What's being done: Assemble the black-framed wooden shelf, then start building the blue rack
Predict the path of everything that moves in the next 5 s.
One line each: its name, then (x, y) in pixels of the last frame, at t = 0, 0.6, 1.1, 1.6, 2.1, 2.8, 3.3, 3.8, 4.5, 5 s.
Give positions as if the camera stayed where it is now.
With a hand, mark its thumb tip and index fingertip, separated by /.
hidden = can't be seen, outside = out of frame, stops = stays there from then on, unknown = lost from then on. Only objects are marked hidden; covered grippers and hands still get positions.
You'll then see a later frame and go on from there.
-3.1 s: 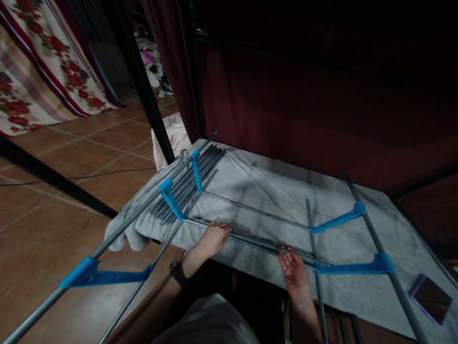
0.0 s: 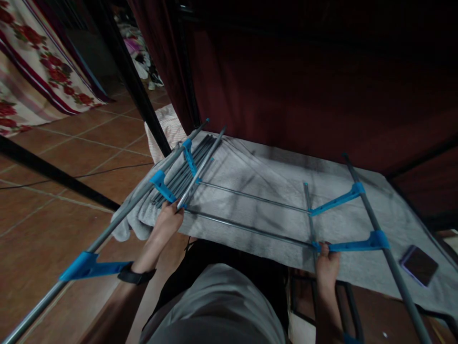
gray metal rod: (192, 184) (210, 196) (225, 205) (257, 215) (271, 213) (329, 123) (233, 192) (235, 199) (233, 204) (220, 195)
right hand: (324, 246)/(322, 245) (322, 246)/(328, 243) (323, 251)/(342, 252) (304, 239)/(304, 234) (301, 201)/(297, 195) (291, 171)/(286, 162) (251, 198)/(242, 189) (275, 200)/(272, 195) (292, 210)/(293, 209) (288, 210)/(286, 207)

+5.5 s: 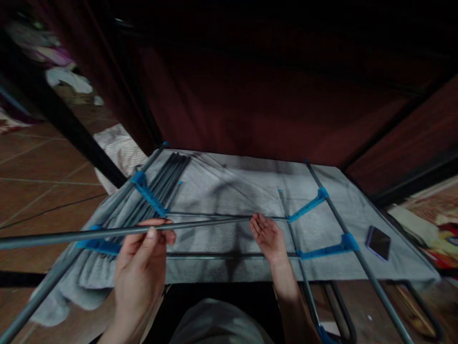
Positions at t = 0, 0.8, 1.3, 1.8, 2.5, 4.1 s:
gray metal rod: (175, 226) (223, 227) (236, 234) (228, 235) (232, 235) (229, 235)
left hand: (158, 230)/(159, 222) (203, 222)/(201, 223) (188, 230)/(190, 228) (166, 232)/(162, 232) (165, 229)/(158, 223) (191, 236)/(193, 237)
right hand: (266, 221)/(262, 217) (288, 239)/(288, 231) (283, 236)/(283, 235) (288, 237)/(291, 235) (295, 239)/(303, 239) (289, 237)/(288, 234)

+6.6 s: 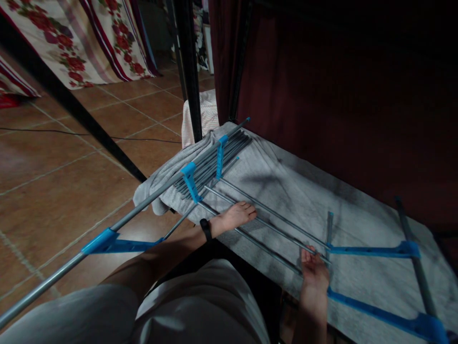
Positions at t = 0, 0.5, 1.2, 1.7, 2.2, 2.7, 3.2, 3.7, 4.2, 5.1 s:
gray metal rod: (261, 220) (260, 219) (255, 216) (254, 213) (257, 215) (260, 215) (263, 215) (266, 219) (275, 224) (271, 223)
left hand: (250, 216)/(254, 217) (255, 218)/(259, 220) (245, 211)/(251, 212) (247, 213)/(249, 210) (248, 217)/(248, 212) (245, 212)/(245, 209) (248, 214)/(247, 211) (247, 213)/(249, 211) (233, 205)/(235, 204) (224, 193)/(222, 188)
right hand: (313, 258)/(317, 256) (313, 257)/(317, 254) (311, 248)/(320, 254) (319, 250)/(328, 254) (324, 253)/(329, 256) (333, 255)/(333, 259) (325, 247)/(326, 249) (321, 246)/(321, 248) (329, 254)/(329, 256) (319, 251)/(321, 252)

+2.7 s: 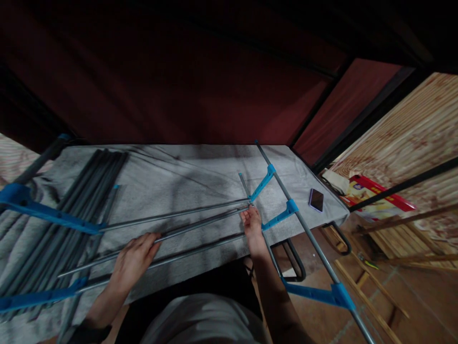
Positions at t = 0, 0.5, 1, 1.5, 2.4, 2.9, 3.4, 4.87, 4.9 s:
gray metal rod: (179, 231) (180, 229) (187, 229) (200, 225) (195, 227) stops
left hand: (159, 244)/(160, 239) (162, 244)/(164, 239) (162, 243)/(167, 236) (139, 249)/(145, 245) (109, 251)/(105, 246) (101, 247)/(97, 251) (96, 249)/(96, 251) (137, 243)/(131, 242) (138, 243)/(131, 243)
right hand: (250, 207)/(253, 209) (243, 207)/(244, 209) (240, 209)/(241, 210) (250, 208)/(250, 210) (245, 211)/(246, 211) (241, 213)/(243, 212) (242, 213)/(243, 213) stops

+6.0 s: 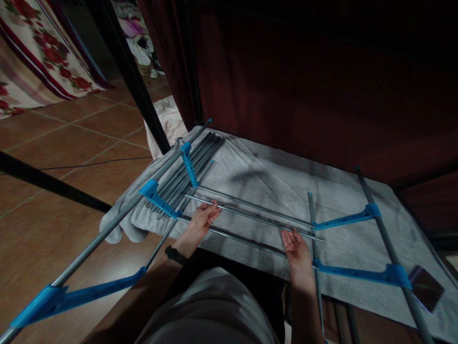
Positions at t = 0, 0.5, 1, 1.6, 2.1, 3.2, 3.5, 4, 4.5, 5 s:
gray metal rod: (249, 217) (250, 216) (249, 216) (247, 217) (242, 211) (257, 210) (266, 212) (246, 208) (246, 214) (240, 197)
left hand: (218, 205)/(213, 206) (220, 205)/(215, 205) (225, 210)/(221, 207) (233, 213)/(230, 209) (228, 211)/(224, 208) (220, 203)/(222, 202) (226, 204)/(227, 203) (230, 204)/(230, 203) (245, 212)/(243, 209) (255, 205)/(255, 198)
right hand: (293, 231)/(294, 232) (294, 231)/(294, 232) (293, 231)/(293, 232) (290, 231)/(291, 230) (289, 230)/(290, 228) (342, 234)/(338, 230) (346, 233)/(343, 227) (318, 229)/(318, 228) (304, 234)/(305, 233) (295, 229)/(297, 229)

